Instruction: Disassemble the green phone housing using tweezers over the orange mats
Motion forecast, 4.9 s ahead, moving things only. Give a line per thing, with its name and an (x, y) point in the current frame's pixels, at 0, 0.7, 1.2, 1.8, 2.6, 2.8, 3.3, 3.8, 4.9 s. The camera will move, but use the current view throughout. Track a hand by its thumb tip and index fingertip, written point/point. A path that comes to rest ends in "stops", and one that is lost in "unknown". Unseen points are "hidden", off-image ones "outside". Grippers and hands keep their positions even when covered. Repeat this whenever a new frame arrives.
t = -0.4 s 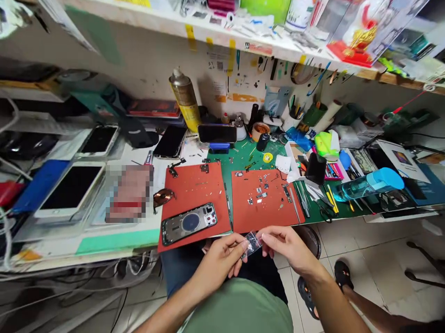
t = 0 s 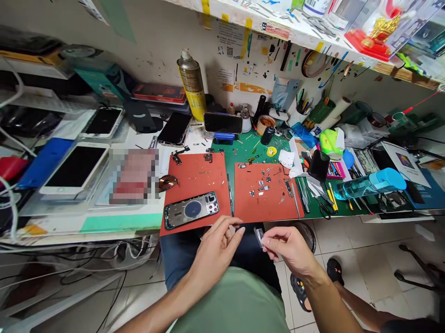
small clear plastic bag: (260, 238) (255, 242) (253, 241) (256, 247) (255, 240) (256, 233) (265, 224) (269, 215) (284, 209)
small black phone part: hidden hidden hidden hidden hidden hidden hidden (270, 216) (278, 210)
left hand: (249, 231)/(248, 234) (261, 243)/(260, 246) (260, 243)/(259, 246) (256, 254)/(261, 260) (254, 247)/(262, 250) (257, 238)/(263, 242) (265, 226)/(265, 227) (272, 213)/(271, 213) (283, 212)/(287, 208)
right hand: (261, 240)/(261, 247) (254, 248)/(252, 255) (254, 247)/(252, 255) (256, 256)/(252, 264) (257, 250)/(252, 257) (260, 241)/(256, 250) (267, 232)/(261, 230) (279, 212)/(273, 213) (293, 207)/(287, 210)

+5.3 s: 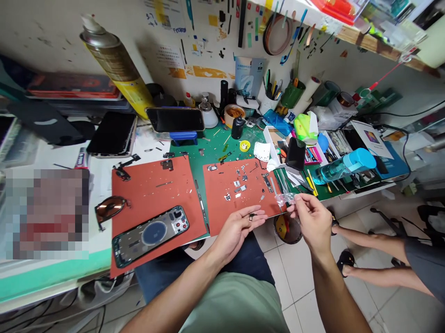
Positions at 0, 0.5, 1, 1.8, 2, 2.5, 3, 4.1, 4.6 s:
small clear plastic bag: (285, 199) (296, 178) hidden hidden hidden hidden hidden hidden hidden
small black phone part: (250, 217) (250, 217) (249, 216) (266, 209) (268, 206) (269, 202) (269, 201) (270, 213) (248, 240)
left hand: (256, 221)/(262, 208) (256, 211)/(257, 211) (251, 209)/(259, 206) (257, 208)/(259, 205) (256, 206)/(259, 211) (259, 206)/(266, 205) (259, 204)/(267, 201) (231, 148)/(230, 147) (253, 237)/(252, 241)
right hand: (295, 196)/(293, 197) (306, 182)/(306, 182) (287, 205)/(282, 205) (270, 206)/(263, 214) (271, 203)/(267, 210) (273, 200)/(270, 205) (274, 197)/(273, 206) (273, 210)/(271, 222) (249, 232)/(246, 248)

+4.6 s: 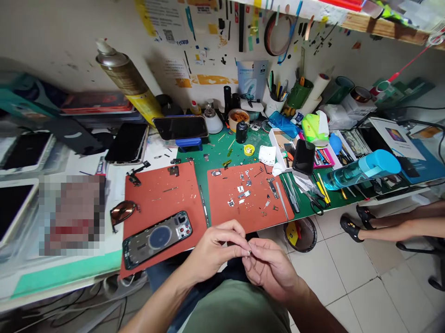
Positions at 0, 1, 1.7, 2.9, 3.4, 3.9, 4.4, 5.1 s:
small black phone part: (249, 252) (233, 236) (222, 235) (236, 244) (236, 244) (238, 244) (237, 242) (228, 240)
small black bottle: (241, 132) (241, 132) hidden (247, 268) (248, 269) (250, 271) (250, 269) (259, 128)
left hand: (253, 249)/(252, 252) (225, 234)/(229, 240) (203, 234)/(212, 237) (215, 250)/(223, 250) (215, 250)/(223, 250) (216, 249)/(224, 249) (213, 247)/(223, 247) (209, 241)/(219, 243)
right hand: (250, 243)/(247, 259) (266, 172)/(269, 170) unknown

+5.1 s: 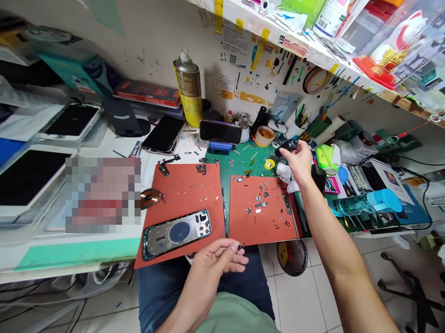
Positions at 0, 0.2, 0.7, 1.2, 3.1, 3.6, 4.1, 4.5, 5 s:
small black phone part: (241, 246) (242, 243) (248, 248) (258, 261) (250, 231) stops
small black bottle: (286, 148) (271, 146) (265, 145) stops
yellow-handled craft knife: hidden hidden hidden (332, 211) (332, 211) (332, 211) (345, 244) (270, 238) (263, 234)
left hand: (242, 242)/(241, 247) (243, 238)/(241, 243) (251, 240)/(244, 247) (264, 253)/(256, 261) unknown
right hand: (279, 149)/(289, 143) (264, 147)/(272, 141) (308, 174)/(305, 180) (266, 257)/(261, 271) (339, 218)/(339, 221) (328, 215)/(330, 218) (343, 262)/(335, 263) (287, 250)/(281, 247) (282, 244)/(274, 243)

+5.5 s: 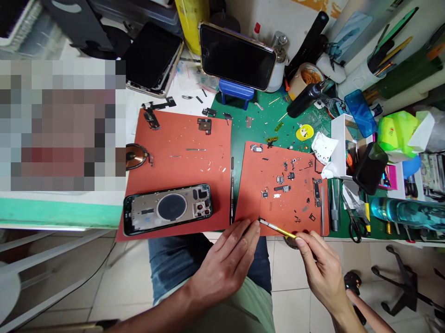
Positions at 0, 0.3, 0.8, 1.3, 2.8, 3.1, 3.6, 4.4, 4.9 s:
small black phone part: (259, 219) (260, 220) (260, 220) (261, 220) hidden (273, 236) (267, 244) (271, 236) (267, 242)
yellow-handled craft knife: (280, 229) (279, 228) (279, 226) (281, 229) (308, 234) (291, 241) (300, 243) (411, 233) hidden
yellow utility knife: (366, 213) (366, 213) (366, 213) (366, 213) (366, 213) (366, 213) (366, 213) (366, 213) (375, 210)
left hand: (248, 247)/(261, 231) (249, 248)/(261, 232) (246, 248)/(260, 232) (246, 247)/(260, 231) (258, 229)/(254, 218) (277, 239)/(268, 226) (273, 253)/(270, 237) (285, 246)/(261, 224) (277, 248)/(256, 233)
right hand: (299, 241)/(289, 239) (299, 239)/(290, 236) (298, 236)/(290, 234) (301, 241)/(293, 232) (292, 243)/(280, 251) (272, 239)/(264, 250) (279, 246)/(264, 252) (389, 232)/(371, 225) (380, 224)/(367, 215)

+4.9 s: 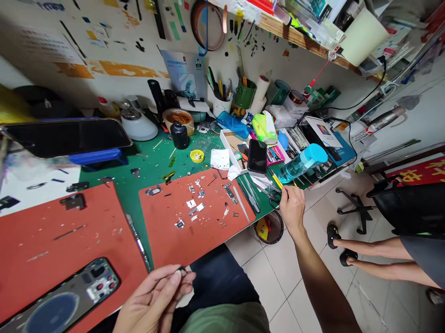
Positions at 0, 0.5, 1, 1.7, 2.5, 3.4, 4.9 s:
small black phone part: (183, 271) (173, 288) (177, 286) (162, 307) (153, 331) outside (168, 304)
metal tweezers: (249, 194) (249, 194) (249, 194) (235, 219) (178, 320) (170, 298) (187, 306)
left hand: (184, 271)/(180, 268) (173, 283)/(172, 294) (174, 288)/(176, 293) (158, 307)/(169, 296) (147, 331)/(165, 317) outside/(165, 322) (165, 298)/(177, 308)
right hand: (283, 190)/(278, 188) (248, 206)/(247, 212) (257, 191)/(257, 196) unknown

